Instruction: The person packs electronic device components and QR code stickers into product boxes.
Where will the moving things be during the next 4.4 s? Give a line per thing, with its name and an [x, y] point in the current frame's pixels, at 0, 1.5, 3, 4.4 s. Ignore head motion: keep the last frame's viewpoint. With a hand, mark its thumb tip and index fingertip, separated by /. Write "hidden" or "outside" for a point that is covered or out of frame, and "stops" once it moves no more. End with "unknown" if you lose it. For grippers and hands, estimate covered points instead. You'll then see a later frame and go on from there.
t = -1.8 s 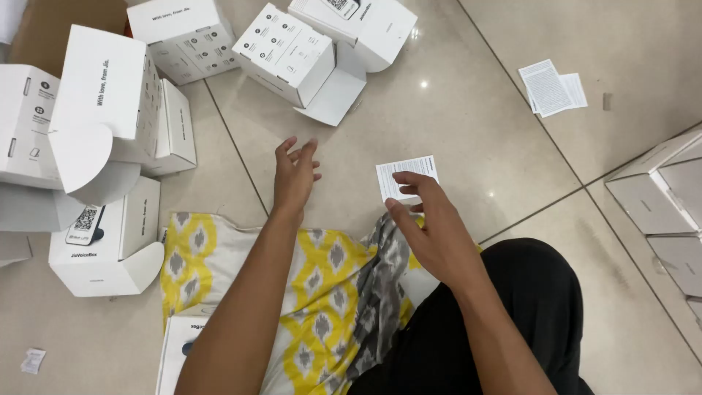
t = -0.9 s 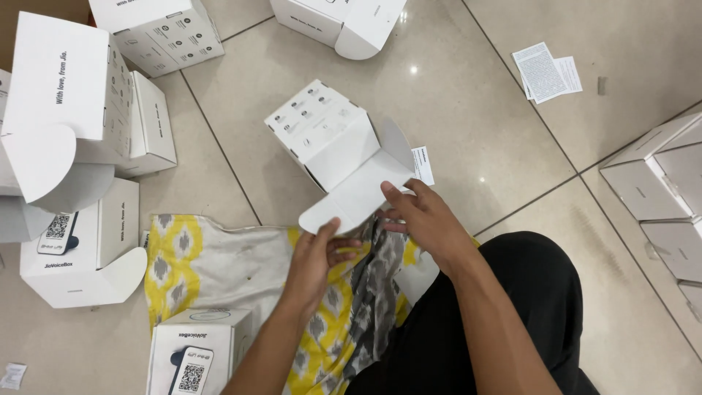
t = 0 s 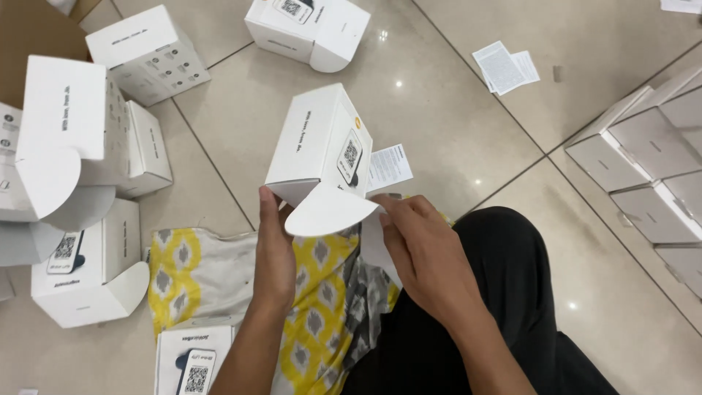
white JioVoiceBox product box: [320, 148] outside outside outside
left hand: [263, 192]/[291, 181] [676, 248]/[631, 253] [649, 262]/[660, 245] [684, 325]/[674, 304]
right hand: [386, 222]/[376, 197] outside/[697, 311] [684, 351]/outside outside

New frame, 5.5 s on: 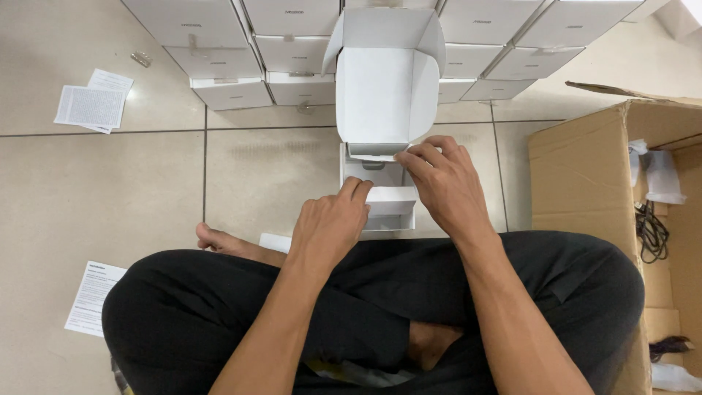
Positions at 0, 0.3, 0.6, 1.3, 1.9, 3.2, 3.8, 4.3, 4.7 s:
coiled black USB cable: hidden hidden hidden hidden hidden hidden [647, 161] [647, 161] [640, 144]
left hand: [364, 208]/[363, 187] [349, 210]/[355, 199] [353, 200]/[356, 195] [353, 207]/[355, 207] [347, 215]/[355, 204] [466, 258]/[454, 251] outside outside outside
right hand: [410, 167]/[403, 155] [405, 166]/[400, 152] [403, 168]/[396, 155] [410, 137]/[404, 129] [406, 125]/[402, 105] [639, 274]/[661, 247] outside outside [642, 170]/[655, 140]

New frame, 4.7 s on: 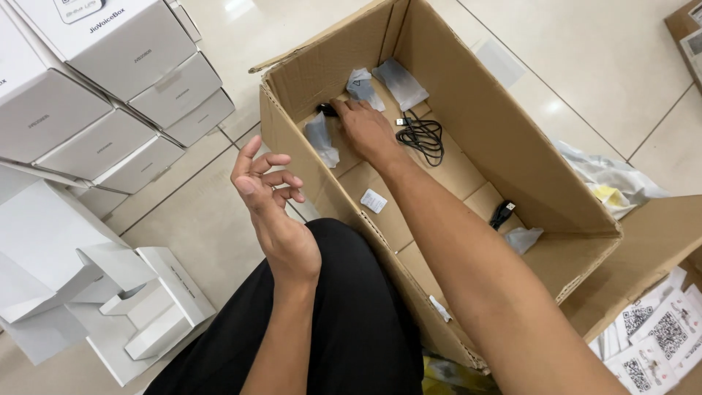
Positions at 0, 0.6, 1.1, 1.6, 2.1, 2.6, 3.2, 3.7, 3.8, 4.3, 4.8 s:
white JioVoiceBox product box: [132, 307] [132, 307] [132, 307] [132, 307] [132, 307] [132, 307] [132, 307] [132, 307] [132, 307] [149, 315] [130, 329]
coiled black USB cable: [327, 110] [333, 132] [330, 145] [378, 119] [342, 221] [61, 380] outside outside [47, 390] outside outside
component in translucent plastic sleeve: [320, 138] [319, 137] [308, 136] [338, 135] [227, 308] outside [51, 393] outside outside outside outside
left hand: [239, 185]/[260, 140] [245, 178]/[265, 139] [248, 176]/[269, 139] [281, 164]/[279, 142] [283, 259]/[276, 216] outside/[66, 386] [128, 367]/[125, 351] [161, 364]/[136, 355] [157, 367]/[144, 360] [179, 364]/[166, 373] [178, 364]/[164, 371]
right hand: [347, 127]/[332, 100] [315, 143]/[337, 146] [315, 155]/[327, 145] [363, 126]/[361, 126] [340, 217]/[343, 207] [109, 361]/[119, 320] [66, 378]/[65, 340] [112, 357]/[93, 349] [129, 352]/[108, 343] [76, 340]/[42, 331] [61, 335]/[33, 333]

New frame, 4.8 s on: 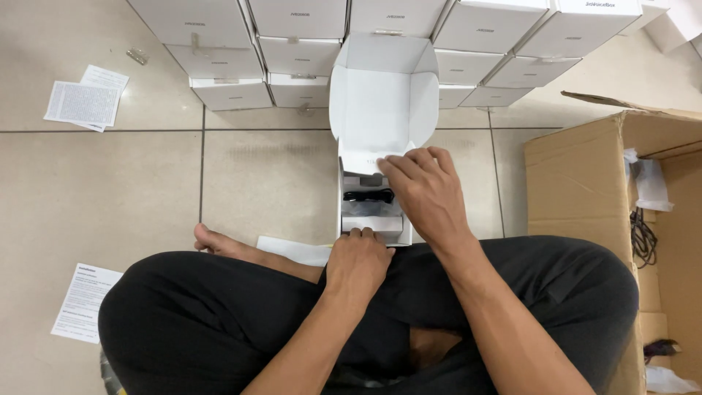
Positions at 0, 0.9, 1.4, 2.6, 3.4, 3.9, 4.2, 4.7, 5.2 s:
left hand: [392, 252]/[371, 247] [366, 224]/[352, 221] [339, 196]/[332, 158] [329, 200]/[334, 184] [339, 231]/[326, 182] [340, 233]/[326, 186] [342, 236]/[327, 190] [340, 234]/[327, 189] [366, 202]/[314, 157]
right hand: [396, 175]/[386, 159] [392, 209]/[382, 175] [405, 181]/[411, 151] [399, 211]/[398, 192] [377, 233]/[363, 165] [379, 228]/[364, 171] [376, 219]/[361, 163] [375, 204]/[357, 178] [405, 150]/[430, 133]

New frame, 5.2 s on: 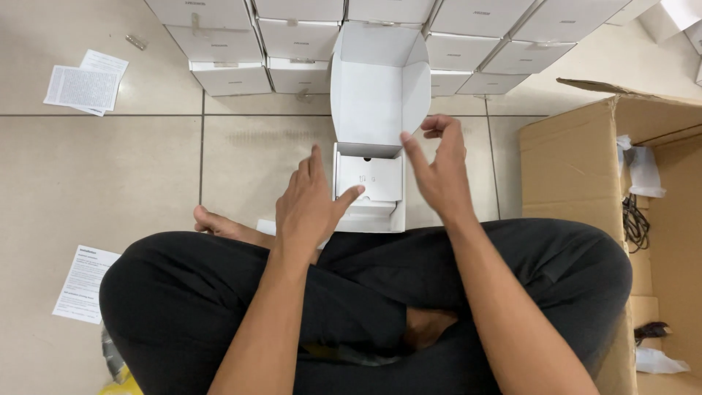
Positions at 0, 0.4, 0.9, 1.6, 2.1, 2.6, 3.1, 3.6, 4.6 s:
white JioVoiceBox product box: [369, 184] [362, 186] [382, 189] [377, 178] [375, 170] [373, 172] [367, 159] stops
left hand: [364, 191]/[312, 146] [352, 142]/[313, 116] [335, 145]/[337, 150] [367, 155]/[328, 128] [357, 136]/[328, 114] [351, 141]/[329, 126] [345, 175]/[304, 171] [346, 182]/[334, 192] [356, 194]/[330, 176]
right hand: [403, 138]/[428, 121] [438, 123]/[406, 124] [487, 131]/[429, 139] [418, 158]/[420, 140] [426, 147]/[415, 132] [422, 145]/[413, 129] [399, 173]/[422, 158] [389, 181]/[405, 198] [391, 185]/[403, 175]

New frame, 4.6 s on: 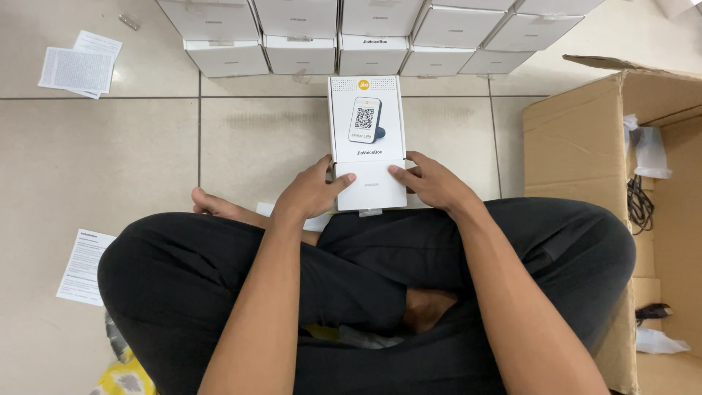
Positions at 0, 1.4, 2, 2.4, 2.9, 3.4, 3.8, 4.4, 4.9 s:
white JioVoiceBox product box: [367, 140] [384, 131] [381, 128] [384, 124] [371, 118] [372, 121] [365, 62] outside outside
left hand: [355, 176]/[329, 158] [344, 122]/[332, 137] [352, 119]/[336, 131] [352, 132]/[335, 124] [346, 162]/[330, 142] [343, 157]/[336, 138] [320, 127]/[302, 100] outside [297, 19]/outside
right hand: [390, 167]/[403, 158] [454, 113]/[430, 132] [425, 131]/[442, 146] [437, 121]/[429, 144] [407, 150]/[411, 147] [407, 146]/[407, 144] [410, 130]/[416, 119] outside outside

